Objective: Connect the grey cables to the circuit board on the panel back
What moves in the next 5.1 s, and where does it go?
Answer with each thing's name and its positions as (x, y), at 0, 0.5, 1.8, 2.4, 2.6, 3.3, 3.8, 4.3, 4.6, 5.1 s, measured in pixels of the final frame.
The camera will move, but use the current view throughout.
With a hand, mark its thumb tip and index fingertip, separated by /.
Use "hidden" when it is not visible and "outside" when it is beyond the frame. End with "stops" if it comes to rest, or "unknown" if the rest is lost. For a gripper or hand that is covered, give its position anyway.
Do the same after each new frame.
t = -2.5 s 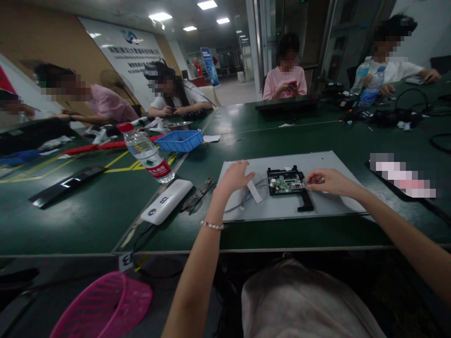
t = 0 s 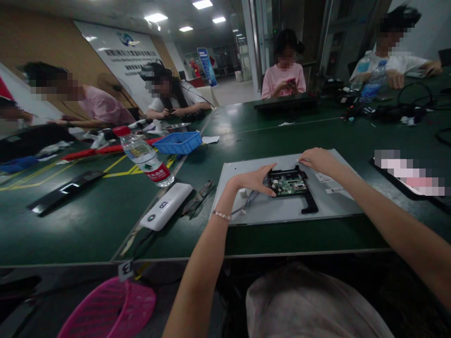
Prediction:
long white tape strip: (243, 192) (243, 192) (243, 192) (243, 183) (244, 184) (255, 185) (256, 190) (258, 194) stops
small white tape piece: (292, 164) (281, 168) (280, 170) hidden hidden hidden hidden hidden hidden hidden
left hand: (274, 195)/(277, 163) (274, 196)/(277, 164) (274, 196)/(276, 164) (245, 171)/(251, 167) (241, 179)/(246, 176) (250, 174)/(251, 174) (249, 179)/(251, 180) (261, 190)/(260, 183) (260, 195)/(259, 187) (256, 190)/(255, 185)

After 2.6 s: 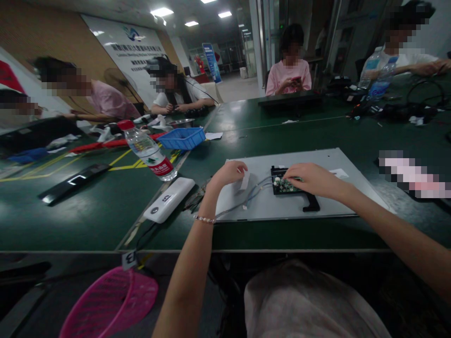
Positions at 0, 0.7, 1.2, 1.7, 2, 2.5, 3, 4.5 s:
long white tape strip: (245, 180) (256, 181) (257, 186) (259, 190) stops
white tape strip: (340, 174) (340, 174) (340, 174) (340, 174) (340, 174) (340, 174) (335, 169) (310, 180)
left hand: (242, 175)/(248, 173) (252, 170)/(252, 171) (251, 176)/(253, 177) (262, 187)/(261, 180) (261, 192)/(260, 184) (257, 186)/(256, 181) (260, 190)/(256, 181) (268, 186)/(263, 172)
right hand: (290, 181)/(284, 182) (285, 185)/(279, 185) (269, 208)/(261, 199) (268, 213)/(261, 203) (269, 224)/(261, 207) (271, 231)/(263, 210) (328, 174)/(323, 166) (315, 181)/(310, 182)

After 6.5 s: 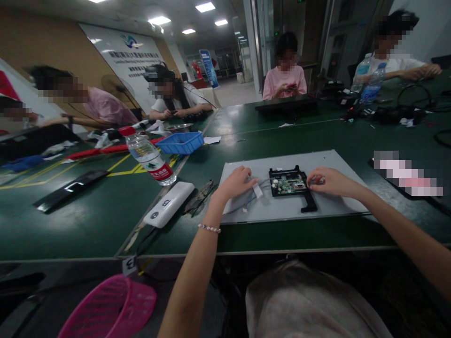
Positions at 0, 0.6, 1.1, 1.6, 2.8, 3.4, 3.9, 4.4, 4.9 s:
long white tape strip: (257, 190) (257, 187) (247, 183) (247, 183) hidden hidden hidden (248, 181) (248, 181)
white tape strip: (311, 182) (331, 162) (336, 174) stops
small white tape piece: hidden hidden (277, 171) (304, 167) (303, 163) (303, 163) (296, 161) (278, 168) hidden
left hand: (257, 180)/(252, 178) (253, 182)/(254, 184) (243, 174)/(242, 177) (243, 175)/(242, 178) (254, 178)/(253, 174) (254, 181)/(251, 162) (277, 179)/(272, 158) (281, 176)/(276, 164) (281, 175)/(282, 171)
right hand: (311, 187)/(309, 185) (326, 166)/(326, 161) (279, 170)/(277, 171) (307, 163)/(303, 163) (309, 166)/(304, 162) (307, 164)/(303, 164) (299, 160)/(295, 160) (283, 169)/(279, 171) (284, 171)/(279, 173)

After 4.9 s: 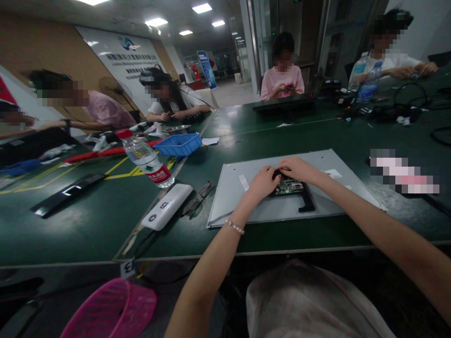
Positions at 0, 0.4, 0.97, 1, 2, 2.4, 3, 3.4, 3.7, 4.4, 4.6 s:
long white tape strip: (244, 182) (244, 182) (244, 182) (244, 182) (244, 182) (244, 182) (244, 182) (246, 182) (247, 183) (254, 192) (258, 196)
white tape strip: (333, 174) (333, 174) (326, 171) (326, 172) (308, 183) stops
left hand: (279, 176)/(279, 171) (280, 175)/(277, 168) (293, 180)/(295, 171) (294, 181)/(296, 173) (302, 190)/(309, 185) (301, 192)/(306, 186) (255, 167)/(258, 161) (242, 181)/(246, 176) (241, 171)/(243, 172) (256, 189)/(254, 185) (260, 200)/(256, 190)
right hand: (281, 171)/(277, 173) (311, 159)/(303, 157) (322, 173)/(319, 172) (322, 173)/(320, 172) (309, 183)/(308, 183) (308, 185)/(305, 185) (309, 177)/(306, 179) (309, 179)/(305, 180) (310, 177)/(305, 178) stops

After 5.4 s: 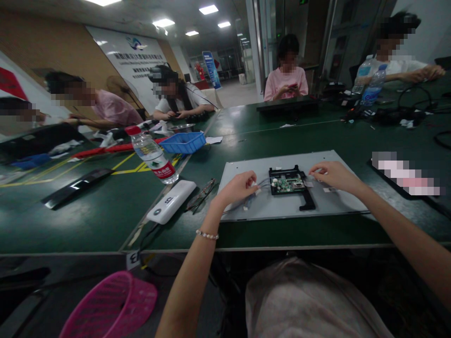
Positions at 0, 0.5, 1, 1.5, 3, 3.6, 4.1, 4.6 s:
long white tape strip: (256, 190) (259, 193) (259, 193) (259, 192) hidden hidden (244, 183) (244, 183)
white tape strip: (310, 179) (309, 181) (310, 181) (309, 183) hidden hidden (335, 174) (335, 174)
small white tape piece: hidden hidden hidden hidden (281, 165) (295, 160) stops
left hand: (260, 187)/(256, 184) (261, 195)/(257, 188) (263, 198)/(257, 188) (259, 184)/(261, 182) (255, 183)/(252, 177) (263, 183)/(261, 182) unknown
right hand: (314, 174)/(310, 175) (313, 175)/(310, 176) (314, 174)/(310, 175) (310, 185)/(308, 183) (283, 163)/(281, 166) (297, 157)/(291, 157) (246, 269)/(221, 265) unknown

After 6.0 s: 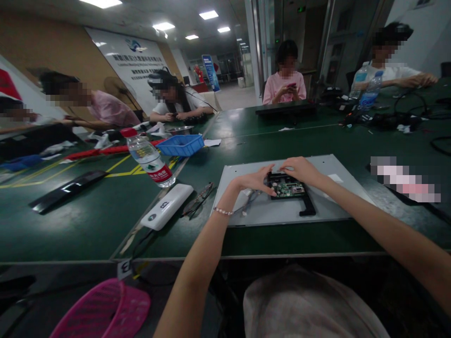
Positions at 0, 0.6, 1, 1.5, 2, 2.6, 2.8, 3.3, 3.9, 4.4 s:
white tape strip: (335, 178) (335, 178) (324, 173) (319, 179) (319, 180) (318, 180) (317, 180) (310, 178) (310, 181) (309, 184)
left hand: (275, 196)/(275, 164) (276, 197)/(275, 164) (278, 198)/(281, 163) (285, 198)/(281, 172) (286, 197)/(282, 173) (286, 197)/(283, 173) (286, 197)/(283, 173) (289, 198)/(286, 170) (305, 201)/(311, 182) (304, 199)/(311, 181)
right hand: (283, 170)/(279, 171) (282, 174)/(276, 174) (318, 173)/(314, 171) (321, 181)/(319, 177) (321, 180)/(317, 178) (318, 180)/(317, 179) (318, 180)/(317, 179) (313, 181)/(307, 176) (311, 187)/(300, 174) (313, 184)/(303, 173)

